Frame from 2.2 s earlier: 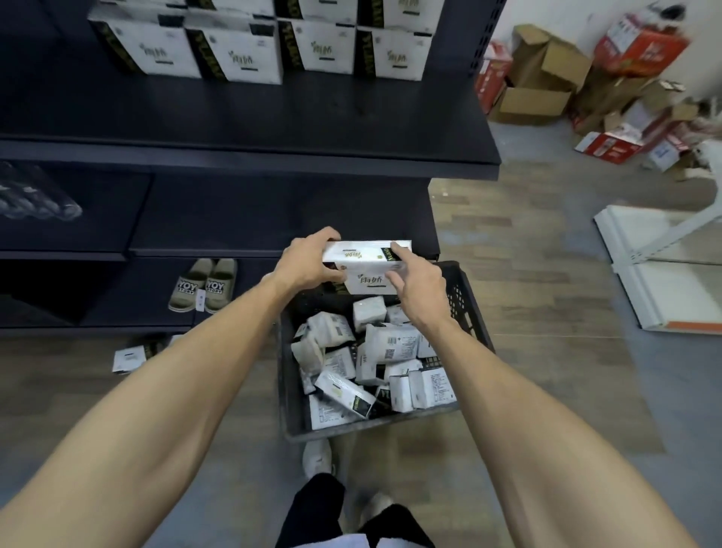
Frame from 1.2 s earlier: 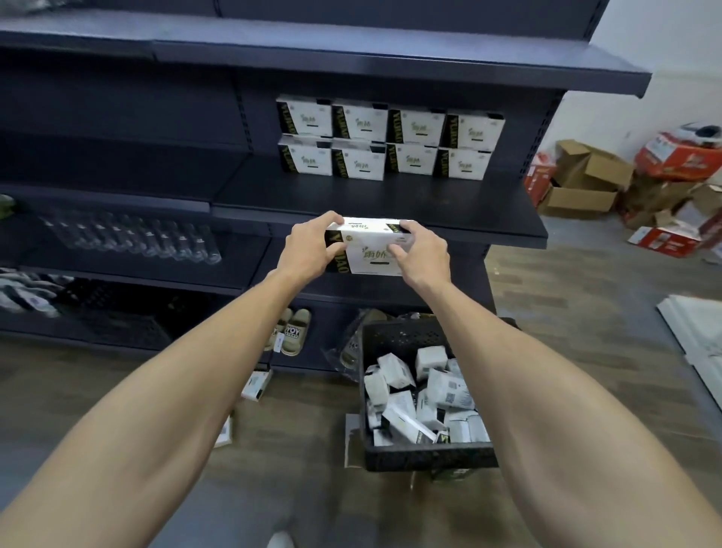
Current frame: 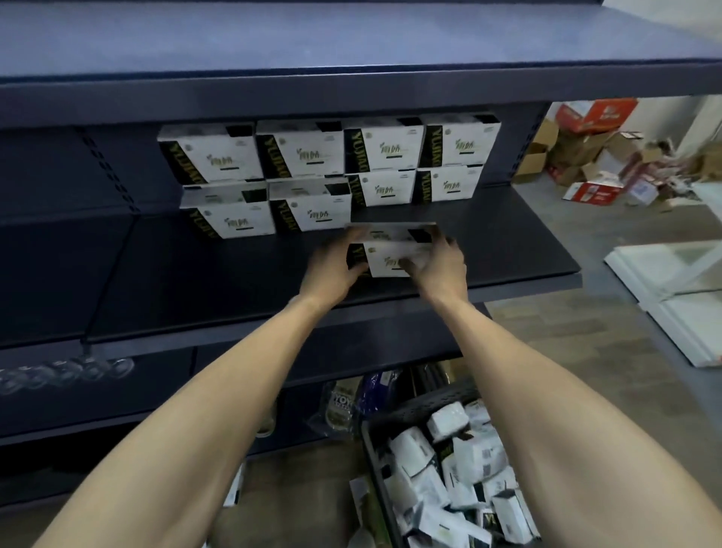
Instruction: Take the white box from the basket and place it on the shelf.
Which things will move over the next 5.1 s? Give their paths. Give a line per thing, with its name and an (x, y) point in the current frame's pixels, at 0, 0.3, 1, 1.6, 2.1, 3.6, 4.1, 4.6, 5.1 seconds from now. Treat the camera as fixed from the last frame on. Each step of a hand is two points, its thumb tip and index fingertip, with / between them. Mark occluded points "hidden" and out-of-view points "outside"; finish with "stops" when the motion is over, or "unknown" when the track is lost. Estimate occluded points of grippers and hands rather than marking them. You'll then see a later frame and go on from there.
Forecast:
white tissue box with black and gold stripe: (390, 250) (402, 227) (383, 199) (387, 198) (389, 203) stops
left hand: (367, 263)/(364, 231) (380, 242)/(377, 210) (369, 232)/(363, 194) (368, 238)/(364, 200) (358, 293)/(360, 244) outside (558, 528)/(542, 493) (518, 491)/(504, 462) (488, 462)/(456, 435)
right hand: (403, 259)/(423, 230) (414, 234)/(429, 208) (396, 205)/(410, 181) (401, 207)/(420, 173) (420, 264)/(439, 227) outside/(644, 535) (602, 510)/(582, 463) (552, 460)/(534, 433) (526, 469)/(514, 444)

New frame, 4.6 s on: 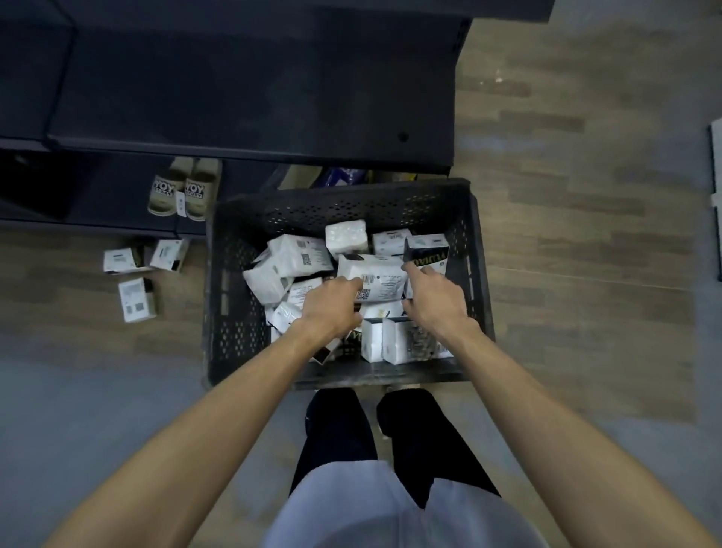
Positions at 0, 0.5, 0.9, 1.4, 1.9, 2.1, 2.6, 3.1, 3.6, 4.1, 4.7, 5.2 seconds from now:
white tissue box with black and gold stripe: (372, 278) (375, 277) (363, 290) (361, 302) (342, 293) (333, 289) (310, 299) (268, 350) (35, 295) outside outside outside
left hand: (354, 311)/(357, 283) (365, 286)/(343, 253) (332, 311)/(349, 280) (352, 325)/(336, 284) (330, 310)/(315, 278) (322, 310)/(303, 273) (284, 356)/(281, 299) (209, 428)/(189, 308) outside outside outside outside
right hand: (410, 294)/(408, 263) (398, 302)/(400, 276) (391, 302)/(388, 269) (377, 315)/(383, 273) (370, 284)/(364, 242) (345, 304)/(374, 264) (293, 352)/(318, 310) (312, 420)/(314, 375) (83, 337)/(58, 256) outside outside outside

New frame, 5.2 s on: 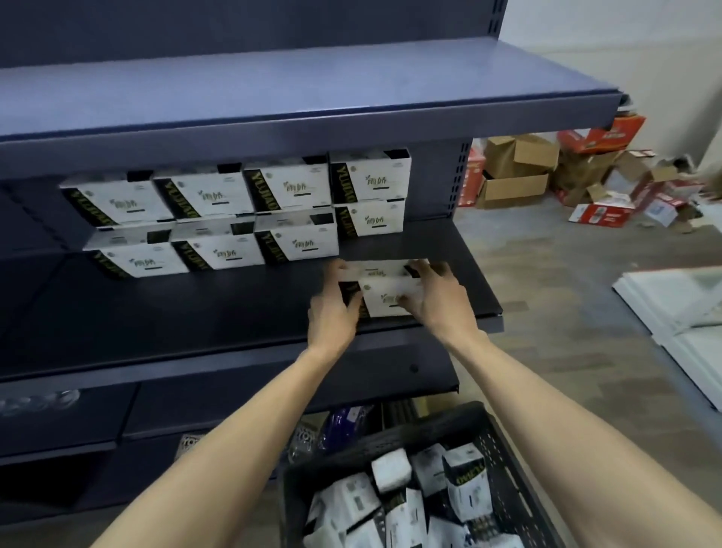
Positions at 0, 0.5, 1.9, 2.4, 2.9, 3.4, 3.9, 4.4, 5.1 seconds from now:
white tissue box with black and gold stripe: (381, 288) (377, 248) (377, 231) stops
left hand: (361, 290)/(344, 262) (343, 264)/(352, 233) (335, 277)/(335, 240) (307, 463)/(306, 416) outside outside outside outside outside
right hand: (400, 299)/(407, 267) (395, 255)/(402, 229) (390, 270)/(390, 233) (366, 452)/(368, 407) outside outside outside outside outside

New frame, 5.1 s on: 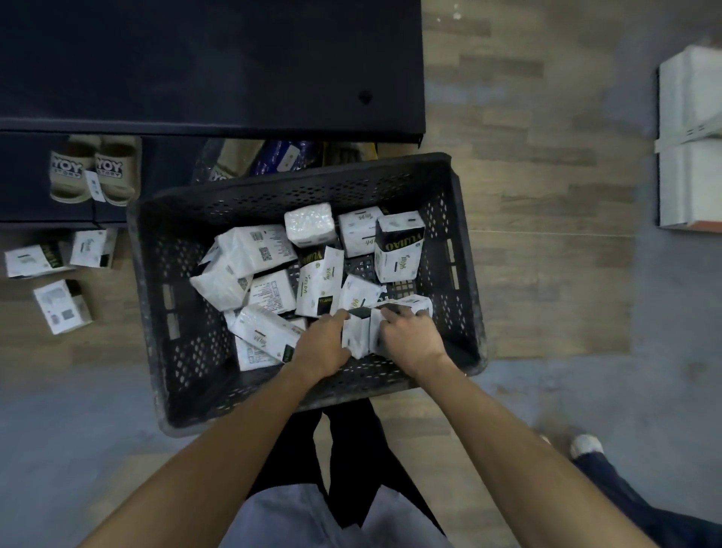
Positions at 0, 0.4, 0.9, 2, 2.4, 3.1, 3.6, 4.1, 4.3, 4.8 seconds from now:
white tissue box with black and gold stripe: (357, 332) (378, 327) (363, 319) (287, 262) (251, 204) outside hidden hidden hidden hidden
left hand: (347, 349)/(349, 314) (395, 333)/(374, 311) (381, 313)/(352, 291) (238, 310)/(252, 258) (157, 252)/(154, 156) unknown
right hand: (387, 336)/(390, 330) (396, 339)/(394, 317) (382, 346)/(391, 310) (297, 325)/(306, 253) (291, 237)/(284, 153) unknown

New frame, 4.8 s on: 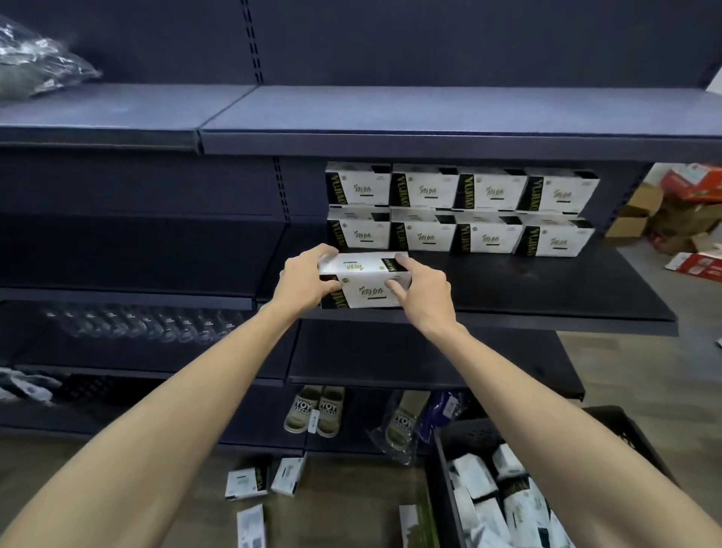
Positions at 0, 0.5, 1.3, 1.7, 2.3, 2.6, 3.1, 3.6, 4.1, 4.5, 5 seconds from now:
white tissue box with black and gold stripe: (363, 280) (358, 257) (361, 201) (361, 200) (360, 197) stops
left hand: (341, 284)/(338, 253) (338, 254)/(334, 234) (339, 197)/(335, 180) (339, 198)/(335, 176) (333, 195)/(328, 174) (373, 229)/(376, 204) (536, 375)/(533, 341) (521, 490)/(514, 453) outside/(535, 540) outside/(513, 541) outside/(512, 544)
right hand: (389, 281)/(398, 254) (375, 252)/(386, 235) (374, 195)/(385, 178) (375, 195)/(385, 178) (387, 229)/(402, 195) (438, 264)/(456, 228) (593, 385)/(610, 344) (595, 517)/(599, 471) outside/(574, 508) outside/(551, 520) outside/(563, 543)

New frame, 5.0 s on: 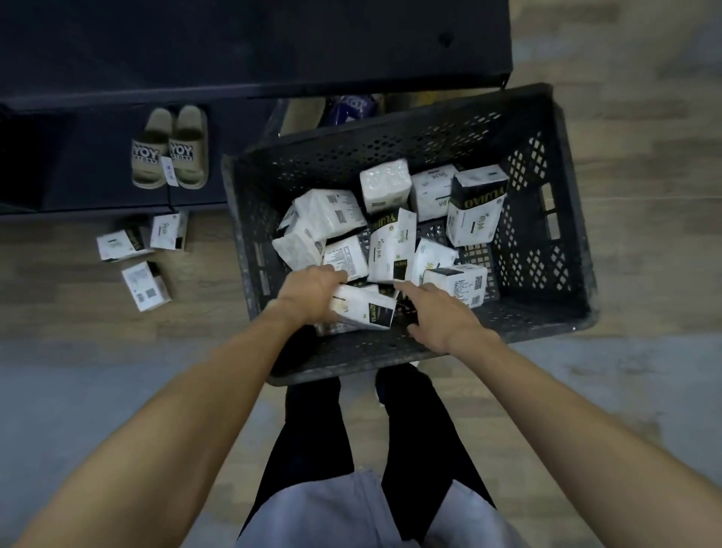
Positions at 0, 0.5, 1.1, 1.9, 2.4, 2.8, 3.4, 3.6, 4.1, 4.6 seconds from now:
white tissue box with black and gold stripe: (359, 305) (418, 220) hidden hidden hidden hidden hidden hidden hidden hidden
left hand: (337, 318)/(341, 286) (371, 241)/(382, 184) unknown
right hand: (415, 323)/(397, 281) (455, 255)/(463, 181) unknown

